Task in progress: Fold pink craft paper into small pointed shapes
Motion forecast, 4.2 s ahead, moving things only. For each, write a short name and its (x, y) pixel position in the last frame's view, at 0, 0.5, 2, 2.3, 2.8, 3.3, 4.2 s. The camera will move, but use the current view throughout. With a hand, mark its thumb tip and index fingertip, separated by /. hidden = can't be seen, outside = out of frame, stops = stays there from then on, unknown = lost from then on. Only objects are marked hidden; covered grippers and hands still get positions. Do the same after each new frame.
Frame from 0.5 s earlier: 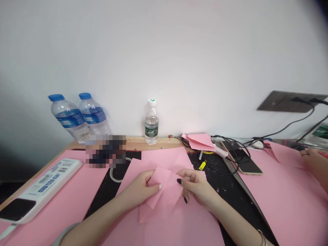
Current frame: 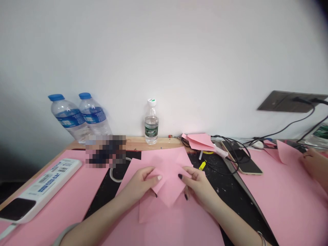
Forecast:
small pink origami paper: (169, 182) (170, 169) (170, 176) (171, 173) (170, 176) (171, 184) (171, 175)
left hand: (163, 176)/(165, 174) (153, 169)/(157, 167) (168, 186)/(168, 192) (166, 183)/(163, 190) (166, 184)/(161, 196) (170, 192)/(168, 189) (173, 182)/(172, 192)
right hand: (179, 175)/(175, 172) (188, 172)/(183, 167) (180, 175)/(178, 183) (181, 172)/(184, 188) (180, 176)/(187, 189) (176, 181)/(176, 198) (178, 177)/(179, 190)

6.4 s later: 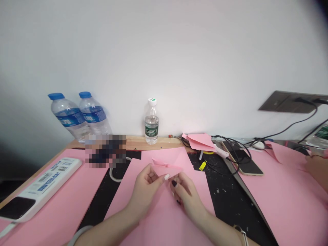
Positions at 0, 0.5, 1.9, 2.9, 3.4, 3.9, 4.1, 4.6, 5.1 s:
small pink origami paper: (167, 171) (166, 170) (173, 180) (173, 181) (173, 181) (173, 184) (173, 184) (173, 185) (179, 175)
left hand: (168, 174)/(164, 174) (167, 175)/(161, 165) (171, 183)/(169, 185) (171, 181)/(170, 188) (171, 180)/(169, 188) (169, 178)/(170, 185) (168, 177)/(170, 186) (169, 178)/(169, 186) (167, 175)/(166, 185)
right hand: (173, 179)/(174, 185) (174, 173)/(176, 181) (173, 177)/(182, 186) (173, 176)/(183, 187) (173, 176)/(183, 186) (172, 177)/(183, 187) (172, 179)/(182, 189) (171, 179)/(181, 190) (180, 173)/(178, 186)

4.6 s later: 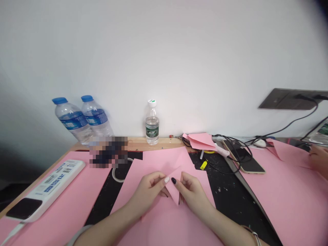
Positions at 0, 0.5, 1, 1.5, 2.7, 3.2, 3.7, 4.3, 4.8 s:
small pink origami paper: (174, 184) (180, 175) (168, 176) (168, 172) (170, 178) (169, 177) (170, 177) (171, 184) (173, 188)
left hand: (170, 177)/(171, 185) (168, 175)/(168, 184) (162, 169)/(165, 175) (163, 169)/(163, 172) (172, 185)/(172, 188) (173, 184)/(173, 186) (173, 185)/(175, 185) (169, 195)/(174, 200) (173, 197)/(168, 206)
right hand: (173, 178)/(182, 189) (181, 172)/(179, 185) (174, 182)/(174, 186) (174, 178)/(174, 181) (175, 180)/(179, 185) (174, 182)/(177, 184) (173, 181)/(178, 186) (172, 187)/(175, 192) (171, 188)/(185, 194)

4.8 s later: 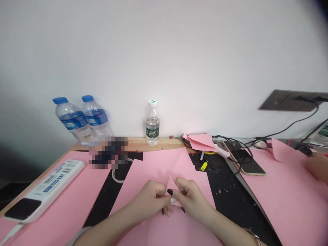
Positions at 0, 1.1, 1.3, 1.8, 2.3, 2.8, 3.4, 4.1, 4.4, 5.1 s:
small pink origami paper: (173, 189) (168, 179) (168, 180) (166, 180) (165, 181) (163, 180) (164, 178) (169, 182) (171, 191) (171, 185)
left hand: (174, 199)/(168, 208) (172, 183)/(172, 193) (174, 187)/(176, 184) (171, 179)/(175, 186) (168, 174)/(174, 185) (166, 174)/(172, 182) (172, 185)/(174, 184) (174, 195)/(177, 194) (177, 206)/(179, 209) (177, 198)/(177, 202)
right hand: (171, 189)/(185, 195) (176, 176)/(182, 178) (175, 175)/(182, 178) (179, 177)/(176, 178) (175, 185)/(167, 180) (174, 186)/(166, 181) (179, 181)/(173, 167) (179, 183)/(176, 184) (173, 187)/(177, 203) (174, 183)/(179, 200)

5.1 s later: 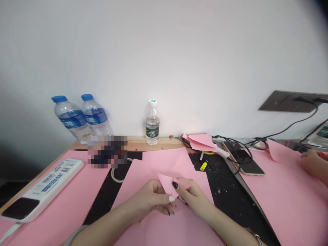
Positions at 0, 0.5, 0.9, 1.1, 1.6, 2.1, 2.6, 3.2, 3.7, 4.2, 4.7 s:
small pink origami paper: (171, 185) (171, 192) (174, 177) (174, 177) (171, 177) (169, 184) (171, 187) (173, 188) (173, 189) (174, 192) (174, 183)
left hand: (176, 198)/(177, 202) (178, 204)/(175, 210) (169, 183)/(166, 183) (170, 182)/(169, 183) (167, 176)/(168, 182) (167, 177)/(171, 175) (171, 187)/(171, 172) (173, 187)/(174, 174) (173, 193)/(172, 174) (173, 199)/(168, 182) (169, 179)/(164, 168)
right hand: (174, 183)/(179, 200) (172, 186)/(181, 196) (174, 180)/(184, 189) (172, 183)/(180, 189) (181, 172)/(179, 176) (177, 187)/(171, 181) (173, 188)/(178, 190) (173, 178)/(179, 186) (172, 178)/(180, 182) (171, 183)/(181, 191) (177, 178)/(184, 187)

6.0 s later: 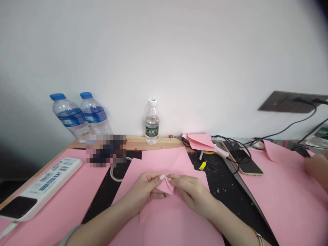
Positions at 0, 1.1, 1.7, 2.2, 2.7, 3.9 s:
small pink origami paper: (166, 184) (166, 184) (167, 185) (166, 191) (167, 190) (171, 196)
left hand: (166, 176)/(170, 179) (168, 179)/(169, 179) (169, 181)/(169, 184) (169, 184)/(173, 184) (169, 181)/(172, 179) (170, 184)/(167, 189)
right hand: (180, 187)/(167, 183) (171, 180)/(173, 183) (173, 179)/(173, 182) (172, 180)/(173, 184) (171, 183)/(175, 179) (175, 181)/(178, 191)

